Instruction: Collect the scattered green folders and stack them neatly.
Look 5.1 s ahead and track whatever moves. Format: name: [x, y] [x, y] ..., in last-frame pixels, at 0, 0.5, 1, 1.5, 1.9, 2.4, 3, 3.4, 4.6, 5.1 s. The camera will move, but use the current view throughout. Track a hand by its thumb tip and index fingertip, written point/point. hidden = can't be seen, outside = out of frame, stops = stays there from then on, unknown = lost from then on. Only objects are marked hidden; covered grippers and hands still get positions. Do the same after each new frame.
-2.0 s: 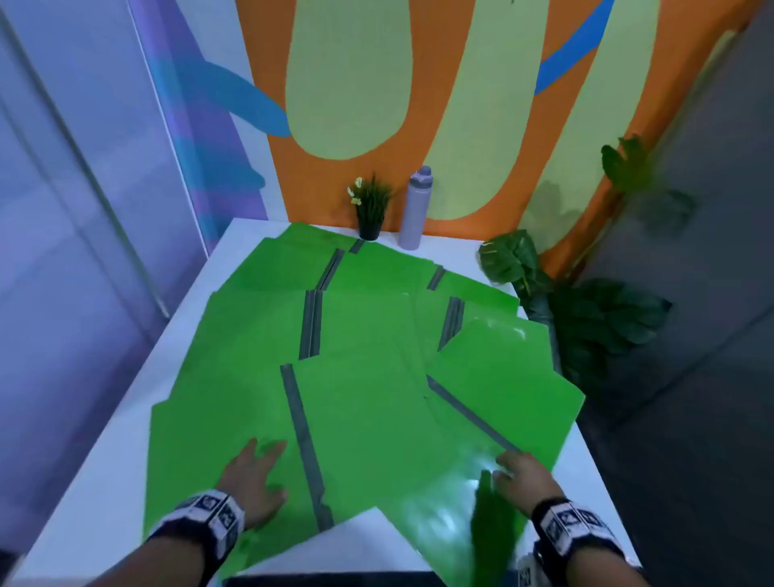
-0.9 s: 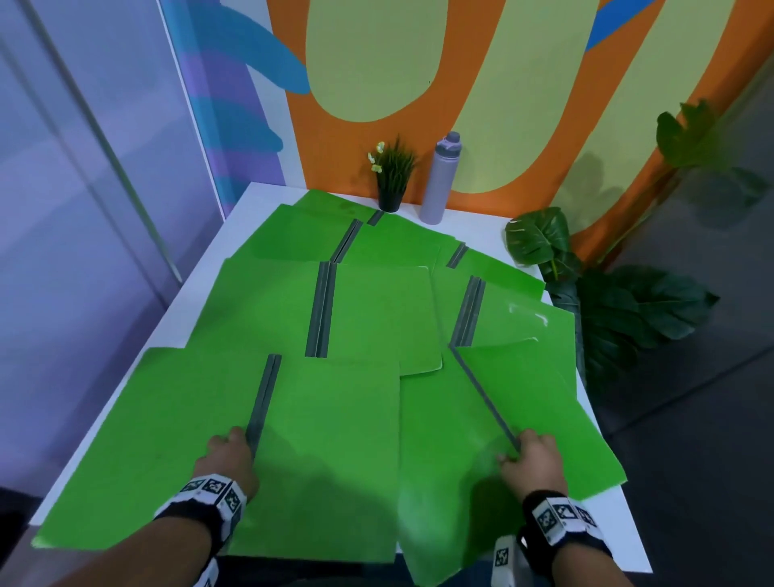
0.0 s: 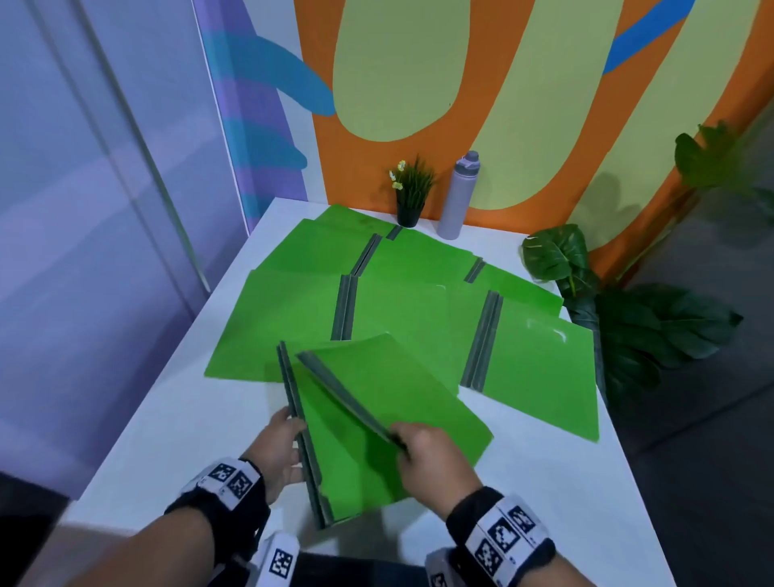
green folder with grey spine: [339, 454] [326, 471] hidden hidden hidden hidden hidden hidden hidden hidden
green folder with grey spine: [393, 399] [393, 420] [435, 414] [437, 415] [420, 420] [449, 350] hidden hidden hidden hidden
green folder with grey spine: [342, 321] [342, 321] [349, 295] [335, 337] [318, 364] [379, 258] [387, 295] [318, 240] [370, 382] [412, 430]
green folder with grey spine: [484, 343] [484, 343] [484, 343] [484, 343] [484, 343] [484, 343] [484, 343] [444, 284] [484, 402] [540, 415]
green folder with grey spine: [363, 259] [363, 259] [363, 259] [363, 259] [363, 259] [363, 259] [363, 259] [363, 259] [363, 259] [300, 406]
left hand: [311, 424]/[311, 406] [335, 428]/[325, 399] [353, 378]/[347, 366] [317, 418]/[306, 405] [298, 429]/[294, 419] [301, 328]/[304, 334] [318, 354]/[313, 338] [272, 315]/[265, 300] [302, 428]/[298, 408] [325, 413]/[311, 406]
right hand: [407, 449]/[385, 434] [421, 450]/[425, 417] [497, 422]/[508, 399] [500, 421]/[510, 396] [486, 417]/[494, 397] [506, 377]/[510, 381] [439, 341]/[448, 329] [423, 317]/[443, 300] [432, 416]/[438, 401] [479, 436]/[489, 415]

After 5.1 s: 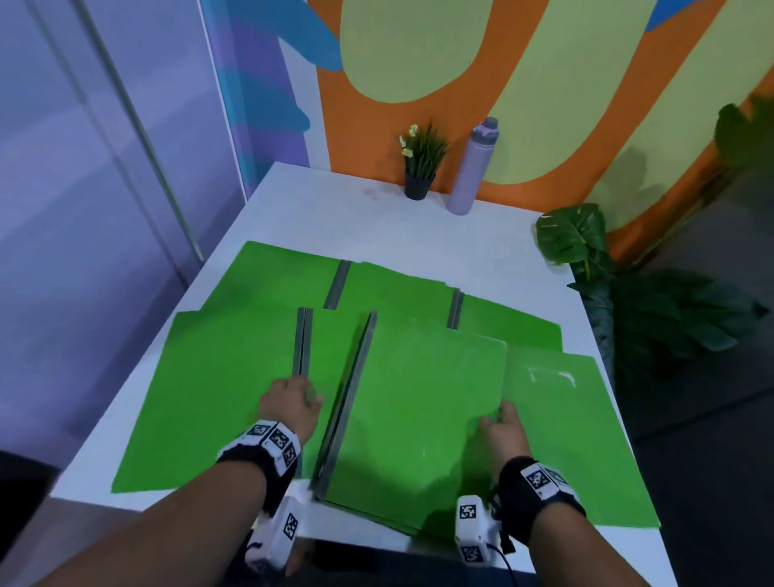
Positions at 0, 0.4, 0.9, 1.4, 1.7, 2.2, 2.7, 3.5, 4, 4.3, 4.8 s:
green folder with grey spine: [417, 424] [431, 439] [448, 370] hidden hidden hidden hidden hidden hidden hidden hidden
green folder with grey spine: [550, 430] [550, 430] [550, 430] [550, 430] [511, 422] [516, 426] [530, 348] [405, 361] [455, 354] [469, 382] [457, 402]
green folder with grey spine: [296, 387] [275, 387] [339, 264] [399, 403] [357, 397] [364, 414] [359, 383] hidden hidden hidden hidden
green folder with grey spine: [336, 288] [336, 288] [336, 288] [336, 288] [336, 288] [336, 288] [336, 288] [336, 288] [336, 288] [331, 315] [295, 368]
left hand: [322, 395]/[308, 387] [272, 406]/[269, 395] [267, 316]/[283, 272] [343, 393]/[339, 374] [301, 403]/[290, 396] [305, 428]/[297, 432] [302, 395]/[300, 396] [358, 394]/[308, 392] [362, 379]/[343, 351] [347, 379]/[334, 352] [315, 416]/[284, 413]
right hand: [484, 424]/[495, 402] [500, 440]/[512, 413] [519, 368]/[521, 365] [476, 392]/[487, 373] [466, 451]/[500, 429] [507, 457]/[512, 452] [588, 362]/[589, 354] [403, 452]/[378, 438] [483, 382]/[503, 374] [513, 397]/[527, 385] [505, 414]/[517, 403]

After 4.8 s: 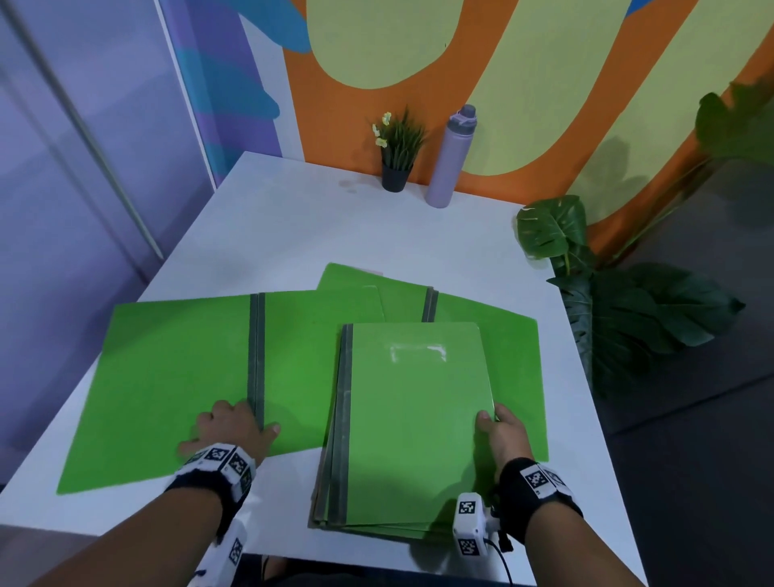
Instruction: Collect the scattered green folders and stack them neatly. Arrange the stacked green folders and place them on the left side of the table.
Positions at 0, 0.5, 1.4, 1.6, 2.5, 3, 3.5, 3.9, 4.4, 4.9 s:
green folder with grey spine: [414, 421] [429, 427] hidden hidden hidden hidden hidden hidden hidden hidden
green folder with grey spine: [256, 375] [261, 331] [366, 397] [337, 378] [334, 405] [337, 383] hidden hidden hidden hidden
green folder with grey spine: [453, 315] [453, 315] [453, 315] [453, 315] [477, 383] [423, 256] [356, 374] [366, 349] [389, 352] [389, 352]
left hand: [280, 424]/[247, 422] [246, 357]/[248, 362] [294, 424]/[280, 400] [277, 394]/[269, 390] [275, 435]/[256, 432] [297, 387]/[275, 400] [321, 386]/[287, 410] [310, 379]/[303, 348] [326, 372]/[309, 317] [334, 343]/[300, 264]
right hand: [479, 417]/[492, 405] [491, 425]/[506, 413] [432, 404]/[446, 382] [415, 375]/[424, 356] [458, 424]/[475, 418] [466, 330]/[456, 305] [403, 461]/[375, 439] [437, 380]/[457, 342] [449, 381]/[466, 328] [476, 347]/[503, 283]

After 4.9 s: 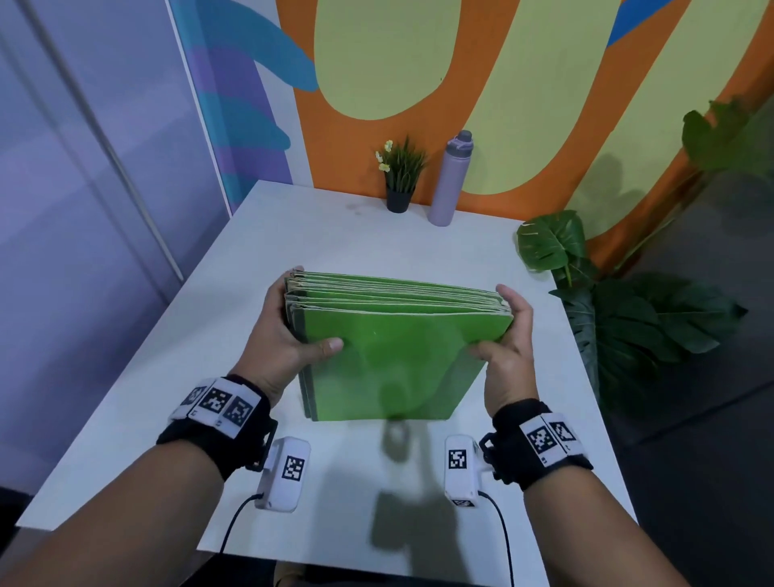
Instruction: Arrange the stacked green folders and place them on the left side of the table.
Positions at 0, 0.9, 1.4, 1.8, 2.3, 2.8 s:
green folder with grey spine: [393, 359] [393, 362] [378, 352] [388, 314] [268, 319] [251, 295]
left hand: [340, 348]/[309, 277] [339, 376]/[333, 348] [328, 358]/[309, 357] [302, 352]/[309, 360] [235, 371]/[236, 353] [240, 337]/[228, 352]
right hand: [474, 350]/[496, 290] [460, 367]/[464, 354] [445, 368]/[447, 347] [436, 351]/[451, 326] [391, 394]/[388, 378] [393, 433]/[384, 397]

